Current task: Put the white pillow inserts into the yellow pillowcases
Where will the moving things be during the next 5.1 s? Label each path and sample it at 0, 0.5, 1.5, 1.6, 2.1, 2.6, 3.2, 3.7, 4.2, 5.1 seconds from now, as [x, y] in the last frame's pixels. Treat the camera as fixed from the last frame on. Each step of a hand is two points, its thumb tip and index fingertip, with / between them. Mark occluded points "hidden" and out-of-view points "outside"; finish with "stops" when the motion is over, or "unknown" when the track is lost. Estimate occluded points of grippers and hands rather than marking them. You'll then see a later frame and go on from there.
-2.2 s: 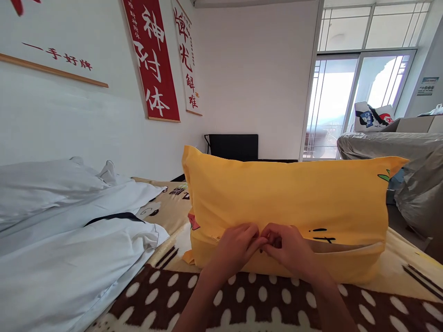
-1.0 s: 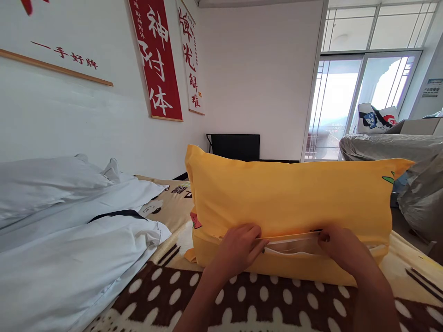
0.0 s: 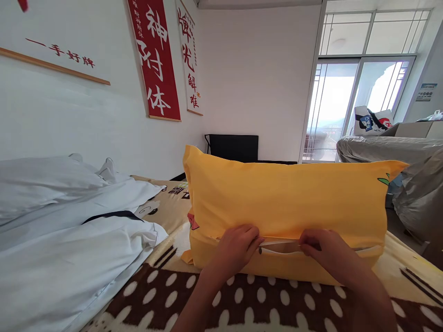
pillow in yellow rabbit-print pillowcase: [287, 215] [288, 214] [286, 216] [286, 216] [285, 216] [286, 216] [285, 218] [278, 217] [278, 220] [278, 221]
left hand: [261, 237]/[253, 247] [260, 236]/[253, 247] [260, 236]/[252, 247] [260, 235]/[252, 246] [259, 233]/[253, 245] [258, 232]/[253, 246] [259, 235]/[253, 246] [265, 236]/[260, 243] [277, 247]/[282, 253] [269, 235]/[272, 239]
right hand: [305, 244]/[304, 251] [312, 250]/[299, 252] [282, 263]/[262, 256] [280, 266]/[267, 260] [283, 259]/[266, 245] [257, 247]/[262, 258] [269, 249]/[269, 266] [291, 258]/[285, 266] [300, 265]/[299, 281] [328, 245]/[335, 264]

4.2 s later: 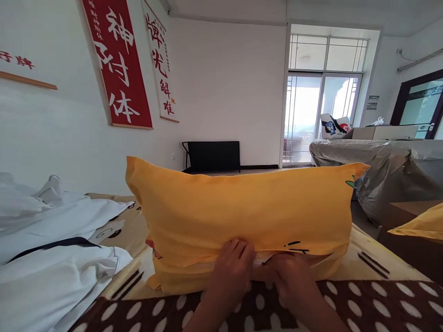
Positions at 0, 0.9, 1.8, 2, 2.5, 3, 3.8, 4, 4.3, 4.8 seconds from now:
pillow in yellow rabbit-print pillowcase: [249, 226] [249, 227] [246, 227] [247, 228] [246, 223] [245, 220] [241, 221] stops
left hand: [247, 254]/[252, 259] [239, 243]/[243, 246] [247, 241]/[243, 247] [257, 238]/[249, 243] [305, 235]/[312, 237] [299, 235]/[305, 237] [298, 237]/[306, 237] [299, 241]/[307, 240] [301, 243]/[309, 241] [311, 238]/[309, 242]
right hand: [270, 268]/[269, 285] [294, 243]/[301, 261] [305, 236]/[305, 248] [313, 239]/[315, 252] [321, 241]/[315, 251] [312, 234]/[309, 238] [337, 226]/[340, 232] [339, 231]/[340, 237] [339, 236]/[343, 245] [340, 235]/[342, 244]

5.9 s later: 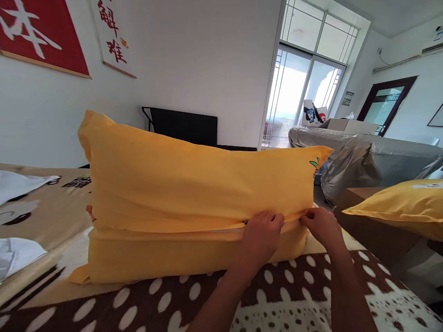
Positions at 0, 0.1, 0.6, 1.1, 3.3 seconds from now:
left hand: [279, 223]/[278, 228] [279, 223]/[278, 228] [280, 223]/[277, 229] [274, 226]/[281, 227] [42, 212]/[85, 216]
right hand: [305, 218]/[307, 225] [305, 218]/[306, 225] [306, 217]/[308, 225] [293, 222]/[287, 222] [328, 197]/[324, 200]

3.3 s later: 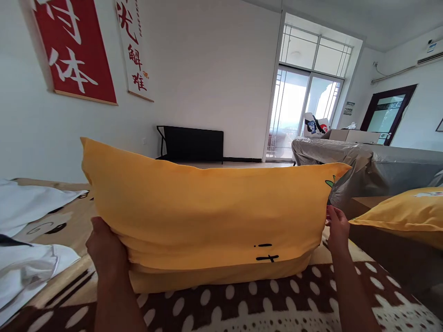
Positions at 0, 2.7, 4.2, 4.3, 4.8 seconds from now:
pillow in yellow rabbit-print pillowcase: [218, 223] [222, 283] [224, 295] [224, 293] [220, 293]
left hand: [95, 220]/[120, 224] [113, 256]/[114, 261] [170, 228]/[167, 222] [165, 229]/[162, 223] [152, 238]/[152, 231]
right hand: [328, 206]/[326, 209] [302, 237]/[303, 245] [275, 220]/[276, 216] [280, 222]/[281, 216] [297, 240]/[298, 232]

